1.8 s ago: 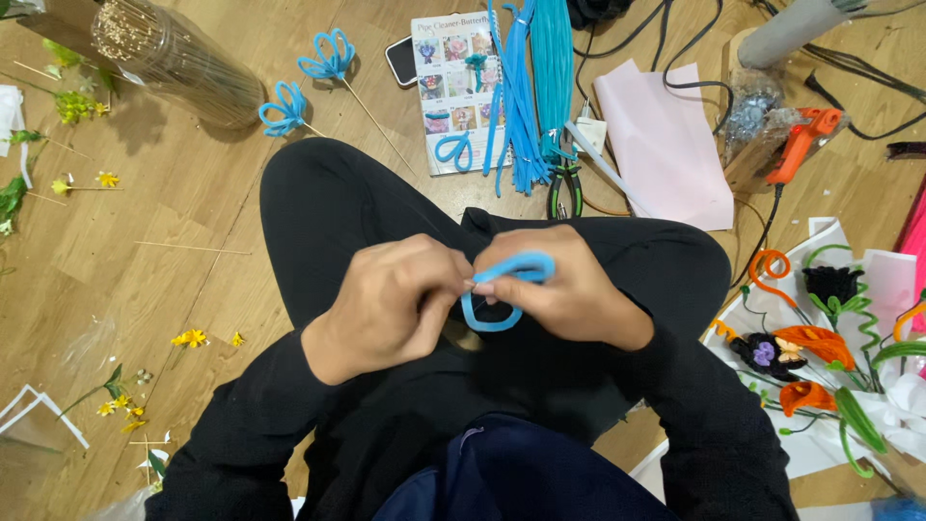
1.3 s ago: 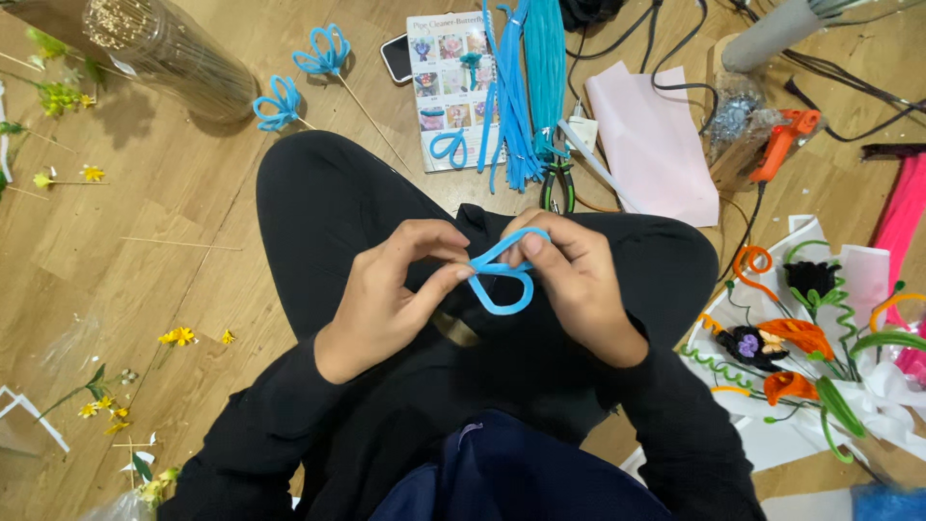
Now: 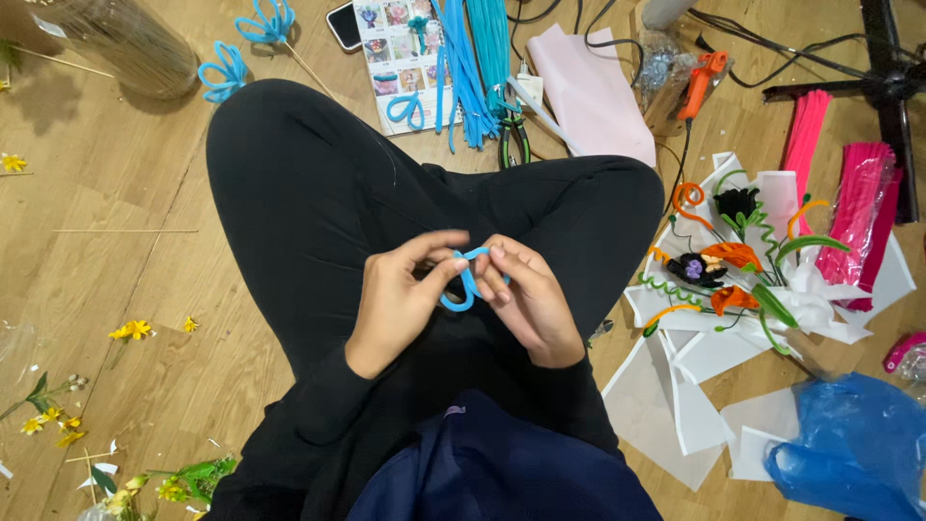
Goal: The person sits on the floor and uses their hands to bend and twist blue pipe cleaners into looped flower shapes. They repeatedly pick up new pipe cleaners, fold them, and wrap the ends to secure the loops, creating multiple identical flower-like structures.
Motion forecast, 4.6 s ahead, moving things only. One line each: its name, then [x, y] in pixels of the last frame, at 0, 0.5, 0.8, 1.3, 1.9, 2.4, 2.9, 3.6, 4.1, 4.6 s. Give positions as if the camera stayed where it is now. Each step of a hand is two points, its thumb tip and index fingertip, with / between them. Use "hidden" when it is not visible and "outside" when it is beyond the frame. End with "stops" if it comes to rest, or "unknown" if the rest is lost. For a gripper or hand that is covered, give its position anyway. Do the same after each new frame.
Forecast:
blue looped pipe cleaner: [464, 275] [445, 255] [445, 205] [422, 78] stops
blue pipe cleaner: [440, 90] [440, 90] [440, 90] [440, 90] [466, 69] outside outside outside outside outside
left hand: [464, 261]/[469, 237] [434, 232]/[438, 228] [437, 182]/[440, 178] [412, 56]/[425, 68] [412, 62]/[412, 50] [457, 4]/[461, 11] outside outside outside outside
right hand: [494, 247]/[477, 269] [478, 236]/[476, 253] [483, 185]/[481, 197] [505, 56]/[498, 56] [467, 76]/[469, 79] [463, 17]/[468, 15] outside outside outside outside

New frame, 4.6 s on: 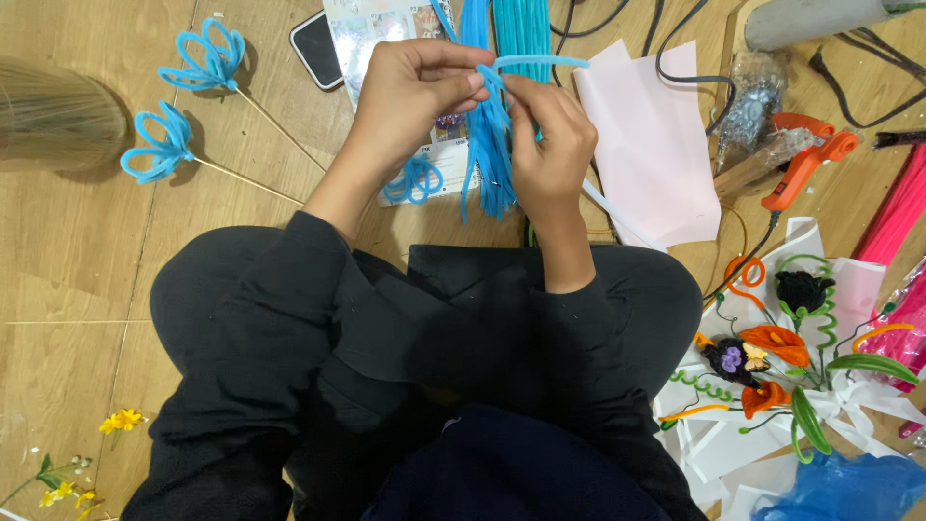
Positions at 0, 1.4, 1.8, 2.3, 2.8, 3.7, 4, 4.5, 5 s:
blue pipe cleaner: [496, 69] [497, 76] [488, 81] [503, 87] [509, 99] [520, 81] [521, 74] [481, 74] [478, 88]
left hand: [484, 78]/[491, 58] [484, 83]/[491, 55] [477, 87]/[468, 43] [497, 93]/[501, 67] [488, 92]/[497, 108] [500, 87]/[491, 89] [503, 84]/[506, 98] [459, 51]/[463, 75] [474, 86]/[462, 113]
right hand: [516, 95]/[502, 80] [505, 92]/[496, 85] [492, 96]/[487, 97] [506, 97]/[503, 103] [507, 110]/[503, 118] [580, 88]/[566, 113] [584, 80]/[560, 89] [530, 93]/[509, 101] [599, 66]/[535, 71]

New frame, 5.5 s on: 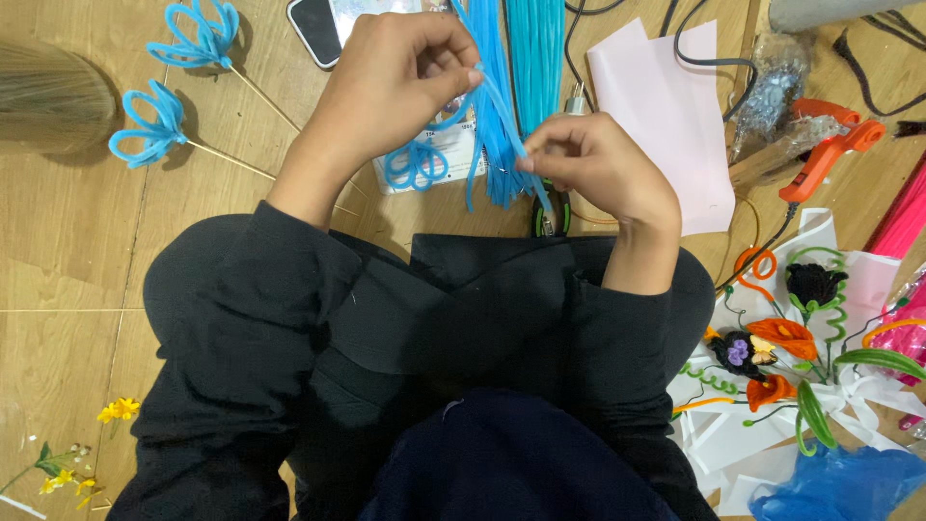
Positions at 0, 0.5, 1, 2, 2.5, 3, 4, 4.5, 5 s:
blue pipe cleaner: [489, 95] [502, 86] [504, 74] [499, 83] [506, 85] [505, 106] [499, 107] [501, 88] [524, 113]
left hand: [478, 75]/[472, 81] [471, 91]/[483, 82] [488, 56]/[483, 68] [479, 60]/[479, 64] [495, 70]/[490, 67] [496, 86]/[502, 93] [498, 88]/[490, 101] [494, 58]/[482, 81] [507, 102]/[499, 115]
right hand: [518, 162]/[521, 163] [554, 75]/[562, 78] [536, 83]/[563, 94] [552, 75]/[532, 95] [584, 62]/[557, 75] [509, 95]/[512, 87] [513, 90]/[509, 98] [553, 78]/[541, 65] [512, 115]/[514, 112]

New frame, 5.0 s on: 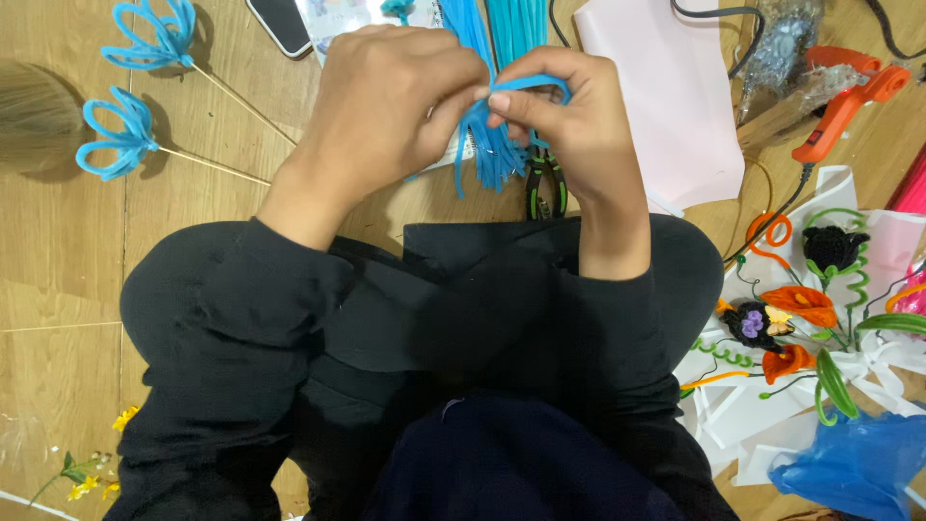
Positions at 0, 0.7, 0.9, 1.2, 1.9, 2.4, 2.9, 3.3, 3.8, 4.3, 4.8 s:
blue pipe cleaner: [499, 91] [491, 64] [487, 51] [488, 57] [486, 53] [463, 51] [453, 48] [461, 50] [471, 57] [494, 68] [481, 57]
left hand: [479, 80]/[472, 96] [477, 48]/[464, 70] [458, 21]/[457, 45] [469, 25]/[469, 55] [462, 26]/[459, 51] [440, 22]/[424, 27] [431, 14]/[420, 4] [437, 24]/[425, 16] [454, 23]/[426, 44] [476, 58]/[473, 59] [454, 40]/[455, 33]
right hand: [486, 95]/[489, 91] [575, 31]/[562, 66] [569, 37]/[551, 71] [571, 31]/[555, 64] [550, 28]/[530, 57] [536, 30]/[523, 58] [515, 44]/[518, 89] [537, 34]/[528, 69] [552, 28]/[542, 39] [563, 22]/[553, 24] [532, 26]/[522, 35]

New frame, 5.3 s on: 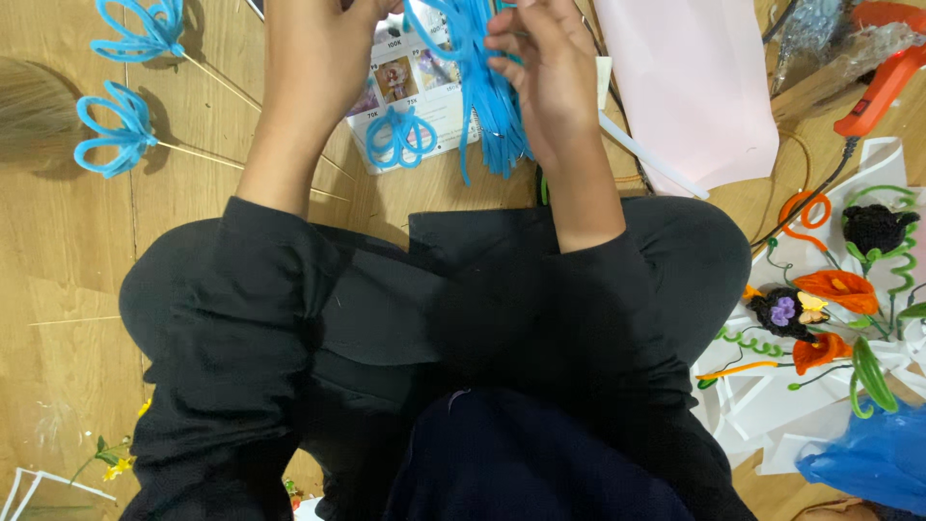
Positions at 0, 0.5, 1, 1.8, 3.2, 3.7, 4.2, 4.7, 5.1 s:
blue pipe cleaner: [438, 22] [482, 34] [485, 35] [491, 45] [508, 56] [512, 58] [509, 68] [483, 50] [431, 53]
left hand: outside/[381, 11] [431, 33]/[452, 28] [451, 30]/[439, 39] [449, 68]/[443, 85] [448, 12]/[470, 30] [481, 23]/[479, 51] [471, 30]/[479, 56] [451, 44]/[451, 39] [386, 25]/[389, 34]
right hand: [524, 2]/[510, 7] [469, 30]/[478, 38] [463, 38]/[471, 39] [469, 62]/[464, 54] [491, 62]/[501, 71] [502, 64]/[509, 68] [499, 70]/[517, 85] [468, 48]/[475, 53] [497, 22]/[479, 41]

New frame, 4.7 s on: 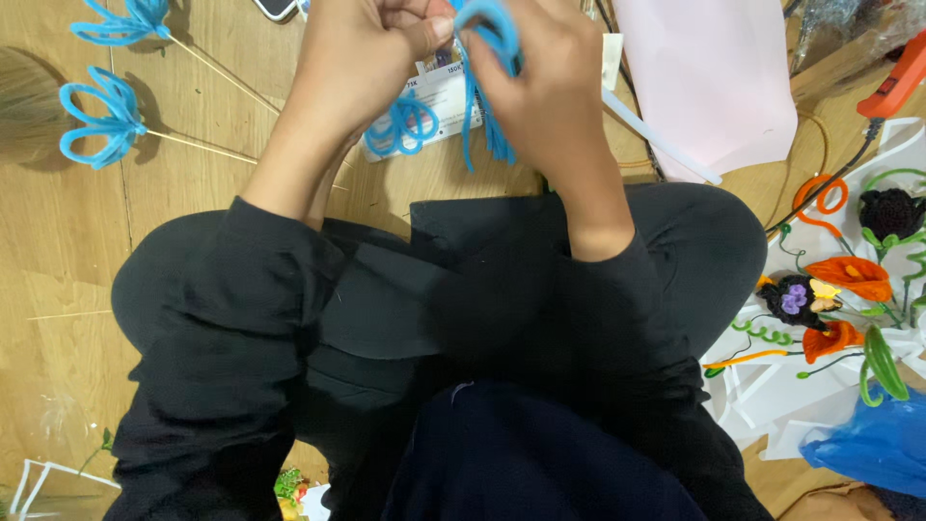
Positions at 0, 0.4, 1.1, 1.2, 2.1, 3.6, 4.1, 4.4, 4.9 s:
blue pipe cleaner: [485, 26] [428, 30] [442, 36] [437, 37] [361, 18] [415, 36] [418, 18] stops
left hand: [450, 21]/[450, 15] [380, 1]/[384, 10] [435, 21]/[418, 15] [432, 24]/[426, 19] outside [417, 33]/outside [418, 1]/outside [405, 2]/outside [399, 14]/[354, 5]
right hand: [469, 24]/[477, 30] outside/[480, 17] outside/[476, 20] outside/[490, 14] [441, 38]/[427, 37] [442, 24]/[441, 38] outside/[442, 12] [443, 6]/outside [437, 7]/[436, 23]

